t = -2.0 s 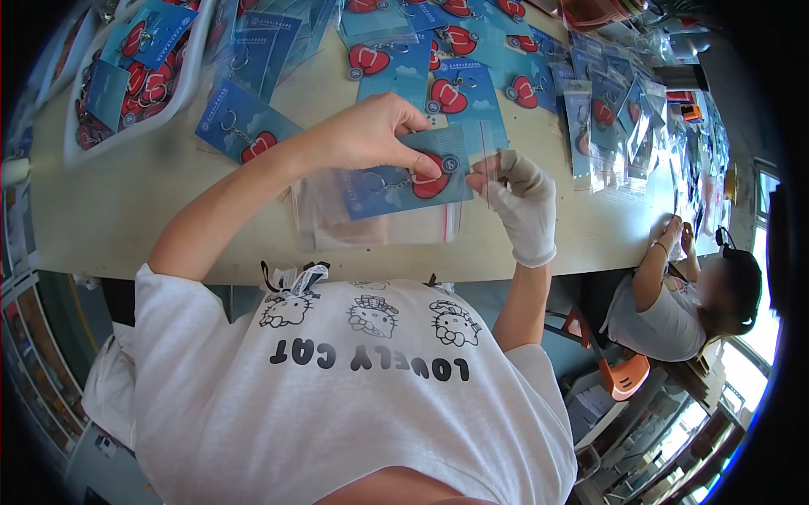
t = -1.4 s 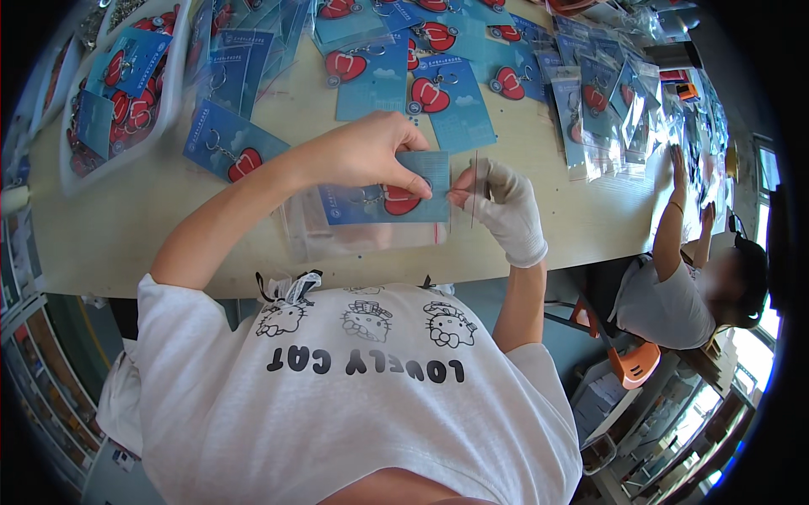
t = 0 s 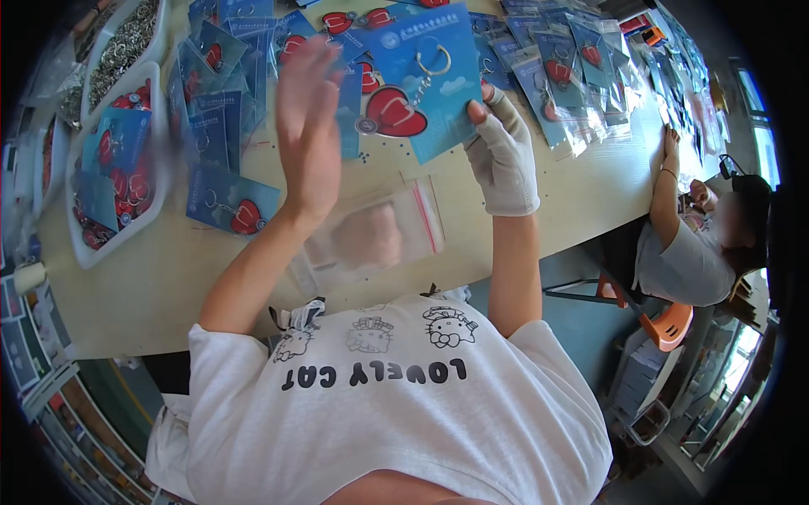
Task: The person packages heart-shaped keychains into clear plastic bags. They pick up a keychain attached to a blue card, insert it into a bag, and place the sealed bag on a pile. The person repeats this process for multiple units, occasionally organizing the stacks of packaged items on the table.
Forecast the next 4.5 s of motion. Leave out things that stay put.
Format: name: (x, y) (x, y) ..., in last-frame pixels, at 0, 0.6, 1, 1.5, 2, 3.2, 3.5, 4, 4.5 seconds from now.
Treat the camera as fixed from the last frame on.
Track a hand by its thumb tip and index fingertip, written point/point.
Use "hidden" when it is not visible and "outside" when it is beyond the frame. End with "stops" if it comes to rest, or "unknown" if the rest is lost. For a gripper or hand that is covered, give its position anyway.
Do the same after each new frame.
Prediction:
blue card with heart keychain: (427, 82) (370, 50) (356, 55) (356, 53) (345, 52) (240, 94) (247, 102) (294, 147) (295, 144)
left hand: (335, 84)/(333, 51) (324, 44)/(379, 28) (303, 53)/(352, 25) (292, 54)/(336, 22) (271, 60)/(311, 28) (229, 119)/(238, 91) (232, 133)/(254, 106) (280, 156)/(277, 127) (277, 133)/(293, 100)
right hand: (472, 108)/(472, 93) (381, 125)/(442, 52) (429, 101)/(454, 71) (451, 100)/(451, 54) (401, 119)/(441, 57) (291, 126)/(315, 56) (272, 154)/(277, 124) (323, 112)/(303, 91) (350, 38)/(337, 33)

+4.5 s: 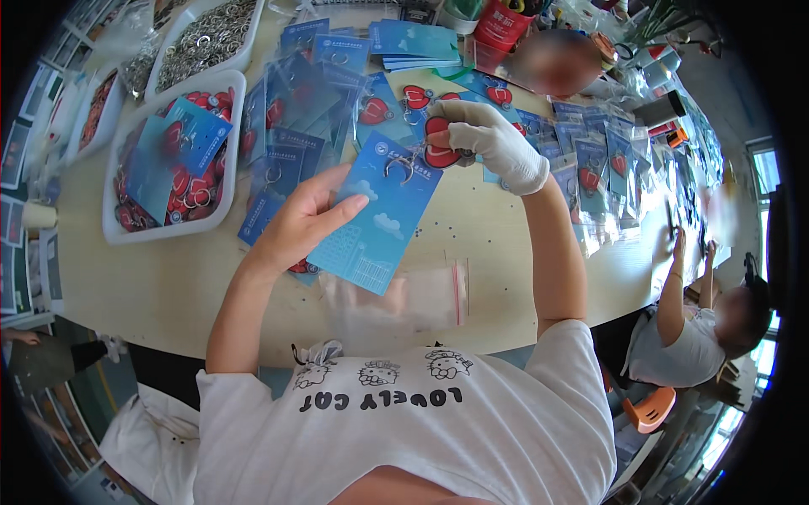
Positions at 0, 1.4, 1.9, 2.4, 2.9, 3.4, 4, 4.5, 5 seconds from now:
blue card with heart keychain: (377, 212) (186, 274) (191, 267) stops
blue card with heart keychain: hidden (395, 187) (473, 171) (485, 162) (420, 173) (407, 183) (492, 203) (488, 233) (492, 238)
clear plastic bag: hidden hidden hidden hidden hidden hidden (408, 297) (408, 292) (397, 272)
left hand: (364, 198)/(378, 169) (171, 280)/(149, 280) (320, 241)/(324, 208) (414, 179)/(441, 174) (389, 161)/(421, 153) (369, 169)/(398, 153) (433, 278)/(428, 242) (406, 279)/(403, 263) (403, 270)/(396, 268)
right hand: (440, 131)/(424, 117) (396, 196)/(439, 183) (511, 191)/(518, 175) (520, 171)/(516, 161) (413, 217)/(459, 187) (425, 227)/(427, 223) (519, 235)/(508, 233) (519, 254)/(512, 247) (532, 250)/(523, 240)

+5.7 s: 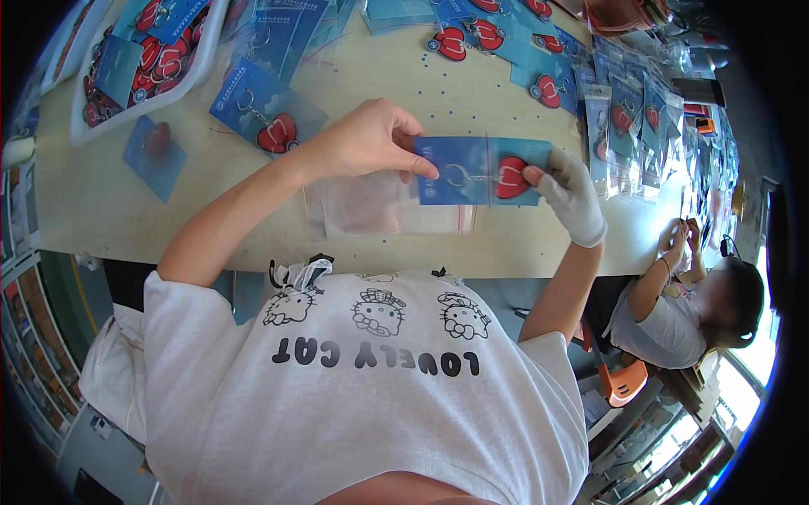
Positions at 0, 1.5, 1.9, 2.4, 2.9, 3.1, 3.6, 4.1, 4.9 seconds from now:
blue card with heart keychain: (482, 170) (621, 107) stops
clear plastic bag: (411, 173) (621, 117) stops
blue card with heart keychain: (503, 40) (502, 39) (515, 43) (534, 24) (521, 25) (509, 26) (569, 97) (527, 145) (483, 160)
clear plastic bag: hidden hidden hidden hidden hidden hidden (406, 190) (392, 179) (415, 168)
left hand: (432, 176)/(418, 169) (476, 59)/(489, 8) (502, 52)/outside outside/(519, 18) (503, 53)/(506, 45) (501, 61)/(496, 57) (403, 187)/(403, 147) (397, 161)/(390, 153) (433, 162)/(423, 158)
right hand: (530, 173)/(516, 161) (526, 53)/(546, 53) (543, 67)/(541, 56) (538, 83)/(544, 68) (538, 80)/(538, 62) (532, 86)/(524, 67) (577, 144)/(572, 130) (548, 182)/(548, 163) (532, 179)/(521, 160)

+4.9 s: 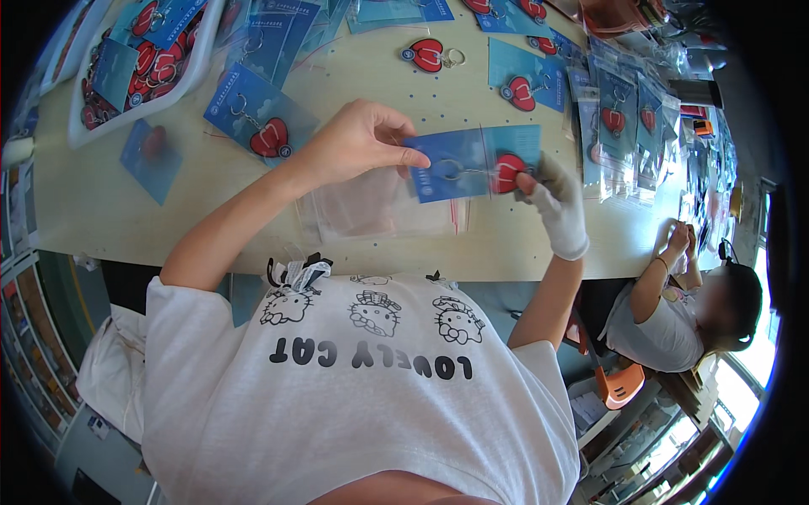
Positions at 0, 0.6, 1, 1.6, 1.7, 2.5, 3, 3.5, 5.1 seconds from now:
blue card with heart keychain: (473, 163) (400, 185) (437, 164) (572, 134) stops
clear plastic bag: (404, 172) (410, 185) (446, 164) (573, 145) stops
blue card with heart keychain: (499, 15) (499, 15) (499, 15) (505, 12) (504, 13) (489, 40) (430, 62) (429, 72) (426, 66)
left hand: (423, 166)/(413, 161) (431, 179)/(428, 169) (472, 159)/(463, 144) (492, 26)/outside (490, 28)/outside (467, 58)/(506, 40) (396, 60)/(414, 59) (407, 58)/(397, 54) (424, 16)/(415, 44)
right hand: (524, 182)/(513, 162) (474, 196)/(474, 195) (516, 185)/(512, 161) (590, 124)/(592, 117) (536, 67)/(537, 64) (492, 58)/(480, 56) (456, 94)/(437, 84) (451, 128)/(432, 119) (492, 151)/(504, 145)

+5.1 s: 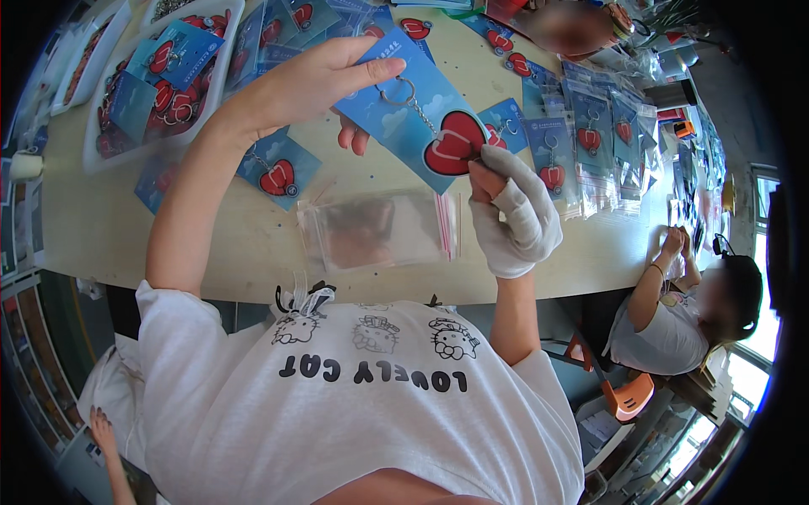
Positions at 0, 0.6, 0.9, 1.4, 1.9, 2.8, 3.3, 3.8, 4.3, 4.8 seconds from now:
blue card with heart keychain: (411, 111) (406, 103) (387, 131) (396, 133) (491, 158) (471, 188) (477, 178) (478, 176) (482, 178) (446, 204)
clear plastic bag: hidden hidden hidden hidden (389, 225) (374, 219) (369, 215) (367, 213) (372, 207) (394, 212)
left hand: (407, 68)/(402, 92) (396, 69)/(395, 90) (372, 106)/(369, 118) (369, 107)/(380, 116) (393, 224)/(397, 189) (386, 202)/(384, 201) (383, 203)/(378, 198) (387, 204)/(384, 203) (396, 203)/(390, 201) (413, 199)/(406, 195)
right hand: (473, 180)/(481, 174) (443, 160)/(470, 126) (426, 182)/(428, 148) (448, 168)/(454, 152) (522, 188)/(524, 184) (510, 203)/(509, 196) (518, 198)/(514, 193) (526, 186)/(526, 172) (531, 184)/(526, 170) (497, 197)/(493, 178)

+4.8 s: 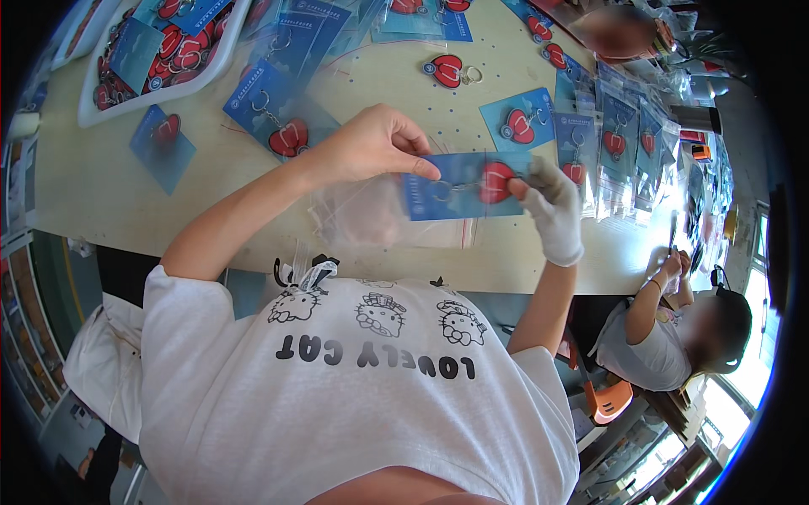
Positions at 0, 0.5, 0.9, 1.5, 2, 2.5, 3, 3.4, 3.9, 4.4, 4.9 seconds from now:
blue card with heart keychain: (468, 186) (422, 184) (400, 213) (447, 192) (593, 151) stops
clear plastic bag: (411, 187) (407, 187) (407, 210) (461, 198) (593, 162) stops
blue card with heart keychain: (518, 121) (518, 121) (518, 121) (518, 121) (505, 120) (503, 126) (485, 106) (494, 84) (507, 127) (513, 147) (498, 151)
clear plastic bag: hidden hidden hidden hidden (407, 196) (407, 196) (407, 196) (407, 196) (405, 191) (398, 199) (390, 172)
left hand: (435, 177)/(427, 171) (428, 173)/(422, 163) (435, 213)/(429, 202) (486, 199)/(477, 186) (541, 91)/(544, 73) (528, 94)/(529, 88) (502, 72)/(500, 58) (479, 44)/(469, 29) (415, 186)/(401, 134) (397, 182)/(389, 163) (408, 166)/(402, 156)
right hand: (519, 186)/(518, 166) (489, 187)/(491, 177) (460, 220)/(462, 206) (521, 230)/(515, 214) (584, 186)/(619, 194) (490, 174)/(524, 152) (494, 149)/(527, 125) (522, 159)/(532, 149) (532, 170)/(536, 157) (544, 182)/(548, 171) (529, 183)/(535, 168)

